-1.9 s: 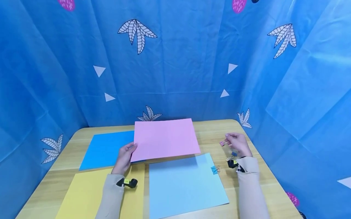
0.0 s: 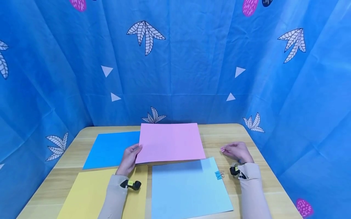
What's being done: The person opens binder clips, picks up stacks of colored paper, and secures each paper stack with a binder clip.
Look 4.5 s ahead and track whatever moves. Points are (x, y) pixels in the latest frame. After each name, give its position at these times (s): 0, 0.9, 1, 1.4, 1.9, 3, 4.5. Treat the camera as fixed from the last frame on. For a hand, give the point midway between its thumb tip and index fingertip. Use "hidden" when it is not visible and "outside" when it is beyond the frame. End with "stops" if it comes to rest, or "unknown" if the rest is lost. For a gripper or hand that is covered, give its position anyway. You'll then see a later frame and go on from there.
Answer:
pink binder clip: (223, 150) (208, 141) (208, 141) (207, 141) (207, 141) (207, 141) (202, 134)
right hand: (223, 148) (208, 141) (208, 141) (207, 141) (209, 142) (209, 141) (201, 141)

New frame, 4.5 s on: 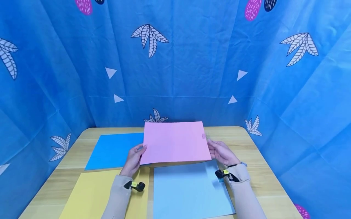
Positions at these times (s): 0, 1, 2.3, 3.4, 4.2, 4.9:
pink paper stack: (175, 142) (179, 142) (183, 148) stops
left hand: (144, 145) (148, 148) (152, 154) stops
right hand: (203, 143) (205, 144) (208, 146) (208, 147) (212, 145) (213, 145)

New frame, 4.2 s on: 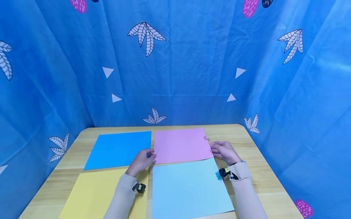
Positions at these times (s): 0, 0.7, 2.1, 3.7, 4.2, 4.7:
right hand: (211, 144) (212, 144) (148, 180) stops

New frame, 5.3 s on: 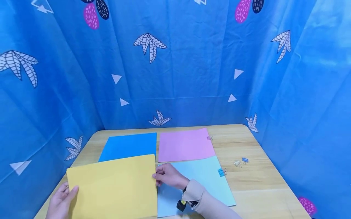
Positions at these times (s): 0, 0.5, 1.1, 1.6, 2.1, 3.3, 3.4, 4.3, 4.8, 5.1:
yellow paper stack: (114, 189) (111, 174) (114, 170) (116, 166) (140, 153) (170, 148) (172, 149) (175, 152) stops
left hand: (74, 184) (67, 179) (76, 179) (82, 181) (104, 161) (138, 149) (141, 151) (144, 155) stops
right hand: (150, 179) (147, 168) (150, 170) (153, 169) (171, 151) (201, 147) (203, 149) (214, 150) (235, 155) (240, 162)

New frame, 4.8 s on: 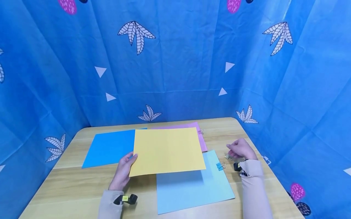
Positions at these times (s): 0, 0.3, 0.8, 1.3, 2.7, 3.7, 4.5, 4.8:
yellow binder clip: (227, 157) (227, 157) (231, 161) (227, 157) (208, 145) (201, 141) (199, 142) (198, 143)
right hand: (227, 149) (232, 156) (232, 163) (229, 160) (209, 144) (201, 142) (199, 143) (198, 143)

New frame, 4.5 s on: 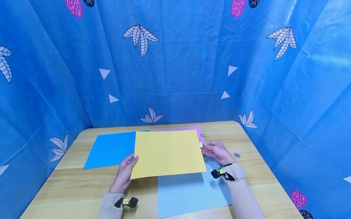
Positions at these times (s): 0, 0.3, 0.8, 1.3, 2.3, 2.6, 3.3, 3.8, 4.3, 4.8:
yellow paper stack: (168, 153) (168, 153) (169, 154) (169, 154) (168, 153) (168, 153) (165, 152) (149, 167) (125, 186) (116, 195)
yellow binder clip: (201, 144) (200, 145) (199, 145) (199, 145) (199, 145) (199, 145) (196, 143) (182, 152) (161, 168) (153, 179)
left hand: (135, 155) (135, 155) (135, 155) (135, 155) (135, 155) (135, 156) (131, 155) (112, 168) (86, 189) (72, 201)
right hand: (201, 145) (200, 146) (199, 146) (199, 146) (198, 145) (199, 145) (194, 154) (179, 163) (157, 181) (149, 194)

